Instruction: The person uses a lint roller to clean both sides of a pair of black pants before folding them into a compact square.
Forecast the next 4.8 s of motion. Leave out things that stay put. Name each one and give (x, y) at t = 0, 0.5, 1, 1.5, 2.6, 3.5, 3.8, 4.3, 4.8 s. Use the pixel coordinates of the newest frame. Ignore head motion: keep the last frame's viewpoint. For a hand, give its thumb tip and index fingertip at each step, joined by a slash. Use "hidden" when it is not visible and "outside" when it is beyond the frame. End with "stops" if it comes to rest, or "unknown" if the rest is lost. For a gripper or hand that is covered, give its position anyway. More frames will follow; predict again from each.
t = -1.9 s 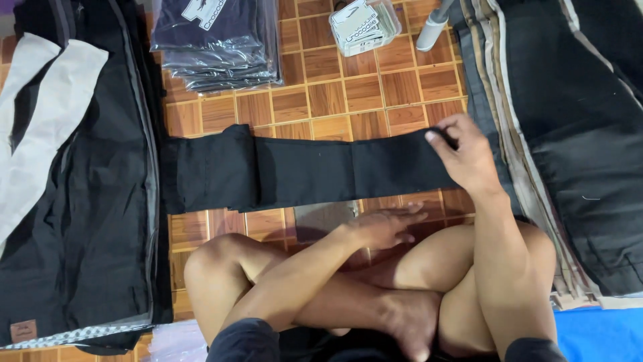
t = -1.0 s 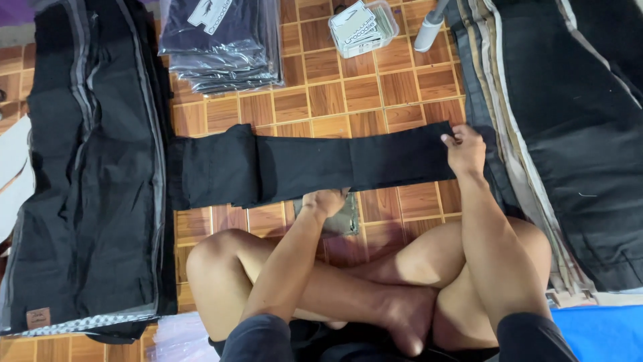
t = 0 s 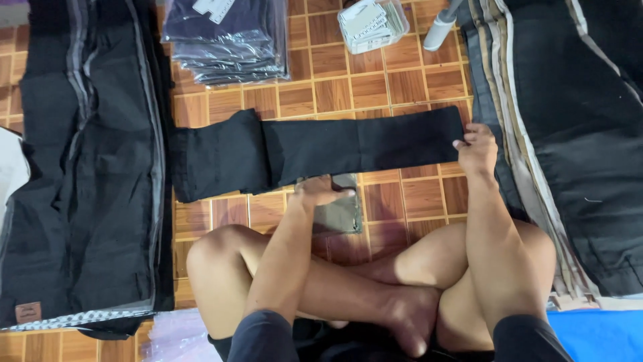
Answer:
left hand: (352, 193)/(329, 189) (347, 191)/(330, 189) (345, 178)/(331, 178) (353, 198)/(329, 192) (303, 145)/(277, 127) (328, 128)/(360, 136) (359, 158)/(354, 151) (362, 161)/(359, 132) (366, 164)/(363, 137)
right hand: (454, 143)/(467, 129) (461, 148)/(471, 138) (464, 162)/(470, 161) (436, 147)/(427, 147) (439, 148)/(461, 144) (449, 126)/(449, 129) (441, 143)/(442, 148) (376, 162)/(379, 139) (424, 165)/(464, 144)

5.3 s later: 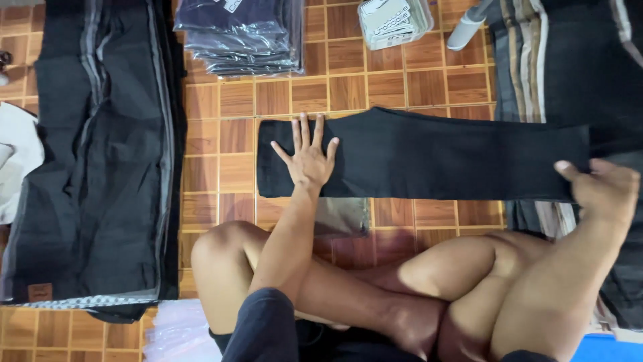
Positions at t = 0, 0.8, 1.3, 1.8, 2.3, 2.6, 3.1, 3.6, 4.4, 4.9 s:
black pants: (402, 156) (348, 155) (334, 145) (368, 136) (378, 138) (373, 134) (375, 137) (375, 140) (374, 141) (380, 127)
left hand: (336, 139)/(318, 114) (332, 135)/(333, 132) (288, 152)/(276, 151) (319, 152)/(288, 138) (329, 148)/(306, 140) (318, 147)/(317, 123) (321, 143)/(323, 141) (319, 152)/(325, 153) (370, 231)/(363, 233) (301, 129)/(291, 128)
right hand: (557, 169)/(590, 170) (448, 139)/(443, 143) (385, 143)/(396, 120) (408, 145)/(430, 120) (428, 156)/(427, 148) (431, 161)/(433, 143) (422, 154)/(422, 151) (420, 152)/(422, 153) (423, 149)/(422, 151) (430, 141)/(429, 142)

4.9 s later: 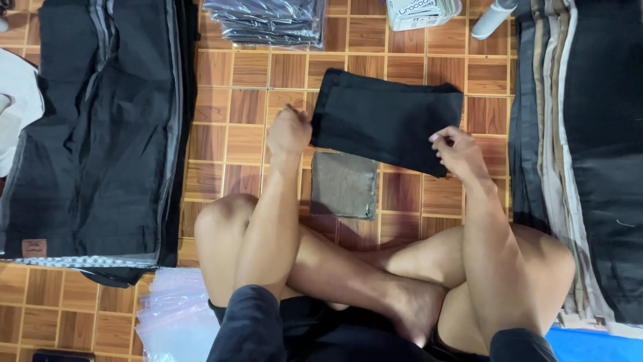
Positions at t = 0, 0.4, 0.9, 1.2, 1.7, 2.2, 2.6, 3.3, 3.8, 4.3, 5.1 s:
black pants: (387, 122) (389, 132) (388, 112) (393, 104) (405, 159) (393, 134) (400, 131) (390, 149) (380, 150) (380, 150) (387, 145)
left hand: (306, 119)/(296, 117) (335, 133)/(319, 134) (331, 119)/(345, 112) (343, 126)/(343, 104) (329, 107)/(333, 122) (333, 133)/(326, 134) (371, 120)/(373, 103) (362, 123)/(359, 116) (371, 107)/(371, 107) (371, 211)/(366, 210) (336, 155)/(319, 152)
right hand: (437, 140)/(435, 141) (435, 151)/(452, 156) (427, 162)/(432, 130) (442, 144)/(445, 122) (495, 123)/(498, 128) (455, 137)/(468, 135) (408, 134)/(414, 109) (404, 141)/(411, 121) (389, 148)/(399, 121) (391, 147)/(400, 122) (386, 152)/(383, 128)

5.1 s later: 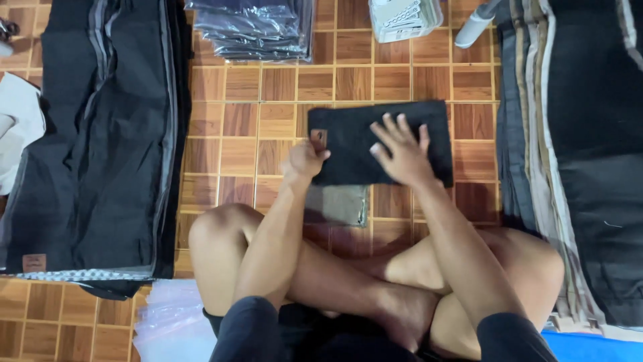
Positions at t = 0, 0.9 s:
left hand: (330, 155)/(313, 153) (213, 180)/(215, 178)
right hand: (377, 151)/(374, 127) (339, 149)/(333, 144)

